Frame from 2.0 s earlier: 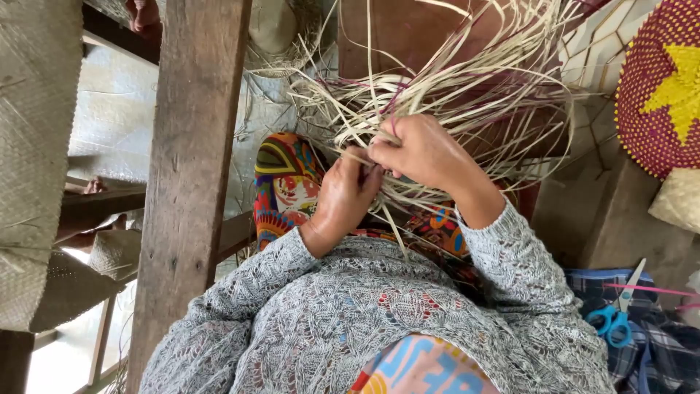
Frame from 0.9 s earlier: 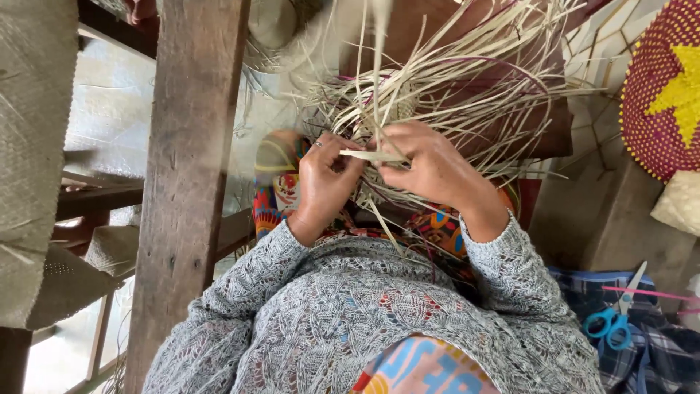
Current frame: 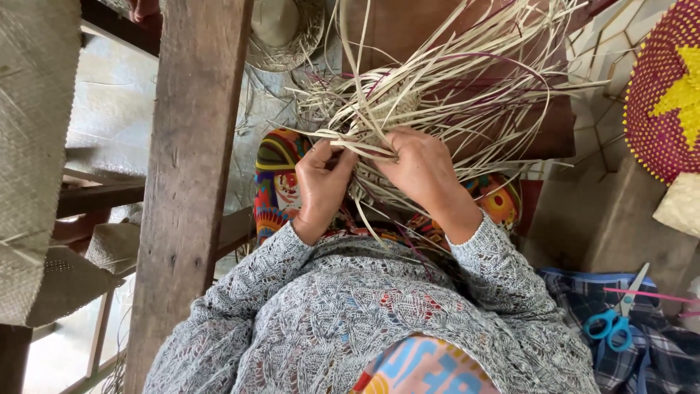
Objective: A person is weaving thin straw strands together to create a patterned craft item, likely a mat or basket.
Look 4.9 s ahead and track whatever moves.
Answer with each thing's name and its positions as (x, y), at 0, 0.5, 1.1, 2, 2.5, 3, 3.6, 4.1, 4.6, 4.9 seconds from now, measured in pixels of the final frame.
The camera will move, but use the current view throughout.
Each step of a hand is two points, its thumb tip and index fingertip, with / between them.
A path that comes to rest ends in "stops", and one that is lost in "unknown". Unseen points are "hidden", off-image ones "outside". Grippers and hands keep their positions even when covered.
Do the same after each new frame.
partly woven straw piece with loose cream and purple strands: (387, 118) (388, 119) (390, 119) (394, 120) (393, 126) (393, 119) (382, 112) (401, 104) (409, 113) (400, 115)
left hand: (348, 148)/(347, 152) (359, 148)/(358, 157) (355, 144)/(358, 152) (359, 145)/(359, 146) (363, 146)/(360, 146) (366, 125)/(357, 121) (377, 127)/(368, 129) (374, 128)/(374, 123) (381, 130)/(357, 106) (382, 132)/(358, 82)
right hand: (372, 159)/(385, 154) (376, 171)/(388, 163) (375, 161)/(383, 173) (388, 153)/(382, 155) (546, 76)/(613, 48) (564, 281)/(558, 277) (376, 134)/(368, 123) (386, 123)/(376, 114) (374, 135)/(388, 132) (389, 131)/(386, 131)

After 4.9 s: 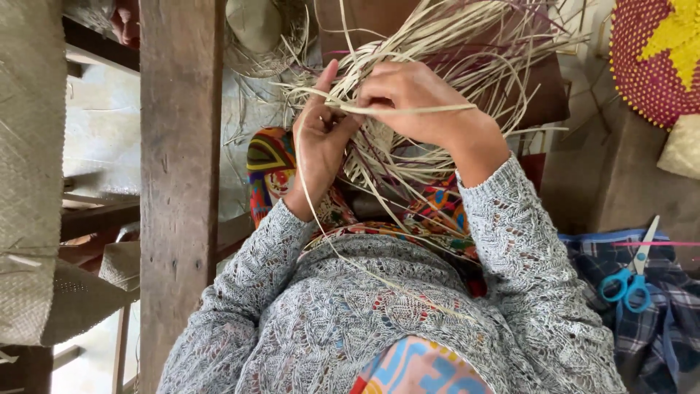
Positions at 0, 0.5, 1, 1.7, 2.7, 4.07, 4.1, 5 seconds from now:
partly woven straw piece with loose cream and purple strands: (377, 93) (374, 86) (374, 86) (378, 83) (370, 95) (392, 119) (390, 119) (414, 101)
left hand: (362, 113)/(330, 64) (353, 106)/(322, 60) (359, 113)/(323, 52) (342, 102)/(328, 58) (351, 118)/(327, 109) (381, 149)/(392, 139) (392, 150)/(402, 140) (417, 131)/(424, 108)
right hand: (367, 111)/(365, 110) (353, 104)/(354, 103) (335, 81)/(345, 91) (328, 144)/(322, 144) (392, 38)/(386, 34) (410, 174)/(414, 158) (404, 172)/(410, 157) (404, 161)/(421, 128)

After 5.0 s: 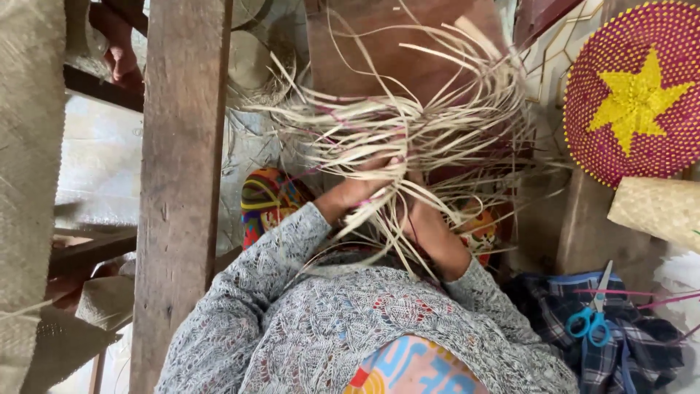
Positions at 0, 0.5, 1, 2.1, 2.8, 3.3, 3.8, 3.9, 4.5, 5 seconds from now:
partly woven straw piece with loose cream and purple strands: (399, 148) (383, 155) (389, 160) (378, 175) (377, 174) (382, 169) (382, 170) (381, 171) (379, 167) (378, 165)
left hand: (402, 174)/(408, 152) (307, 192)/(307, 188) (375, 169)/(358, 159) (367, 197)/(365, 195) (362, 194)/(360, 190) (367, 197)/(367, 193) (363, 194)/(368, 192) (363, 194)/(369, 191) (362, 196)/(365, 191) (361, 198)/(350, 204)
right hand: (391, 203)/(407, 173) (406, 194)/(411, 160) (381, 222)/(383, 185) (399, 173)/(352, 174) (378, 171)/(364, 163) (369, 181)/(364, 184) (379, 219)/(373, 222) (384, 219)/(374, 221) (377, 195)/(373, 199) (369, 197)/(368, 193)

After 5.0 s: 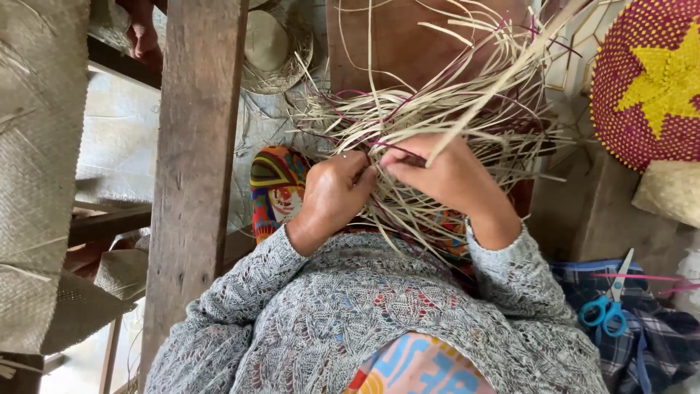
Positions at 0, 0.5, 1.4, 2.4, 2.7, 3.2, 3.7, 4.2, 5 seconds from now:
left hand: (374, 173)/(363, 178) (376, 172)/(374, 167) (379, 165)/(378, 162) (378, 170)/(376, 163) (379, 170)/(374, 167) (376, 171)/(372, 171) (384, 167)/(374, 172) (382, 181)/(369, 183) (384, 176)/(368, 182)
right hand: (384, 166)/(383, 161) (388, 180)/(393, 181) (383, 173)/(386, 167) (390, 173)/(386, 174) (399, 174)/(390, 174) (404, 167)/(406, 182) (388, 180)/(387, 184) (395, 182)/(387, 179) (381, 157)/(386, 159)

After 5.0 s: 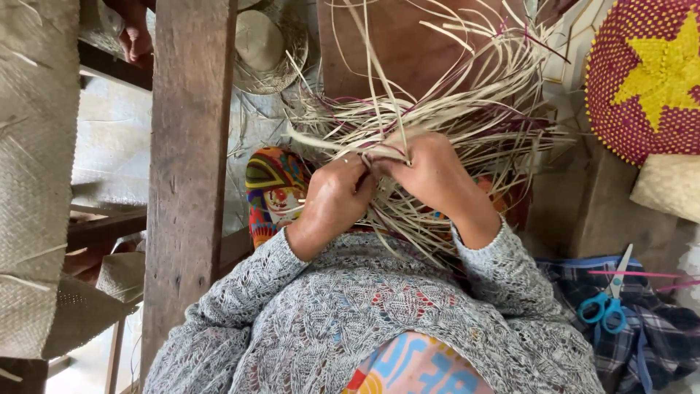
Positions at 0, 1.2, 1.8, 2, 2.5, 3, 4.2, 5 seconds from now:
partly woven straw piece with loose cream and purple strands: (396, 140) (395, 144) (393, 145) (395, 144) (393, 142) (396, 142) (384, 137) (384, 149)
left hand: (378, 177)/(362, 183) (368, 167)/(368, 163) (373, 170)/(365, 172) (374, 173)/(367, 174) (374, 171)/(355, 183) (365, 172)/(351, 182) (369, 167)/(365, 171) (364, 163)/(362, 156)
right hand: (372, 158)/(378, 160) (379, 174)/(384, 169) (394, 173)/(397, 177) (396, 146)/(405, 154) (373, 151)/(377, 152) (367, 145)/(375, 149) (371, 152)/(366, 152) (366, 153)/(368, 140)

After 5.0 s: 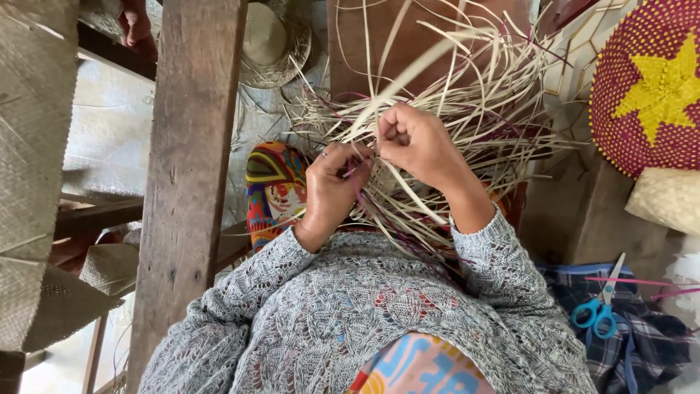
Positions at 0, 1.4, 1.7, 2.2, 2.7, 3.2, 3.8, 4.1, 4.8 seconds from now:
left hand: (372, 161)/(371, 154) (350, 184)/(345, 190) (354, 187)/(356, 188) (364, 199)/(364, 198) (363, 199)/(367, 198) (361, 192)/(369, 197) (359, 191)/(365, 190) (372, 200)/(361, 203) (352, 193)/(354, 202)
right hand: (375, 151)/(378, 138) (369, 158)/(363, 162) (370, 162)/(371, 169) (348, 171)/(343, 174) (359, 185)/(357, 187) (390, 205)/(384, 208) (374, 207)/(374, 213) (362, 190)/(367, 198) (367, 204)/(378, 210)

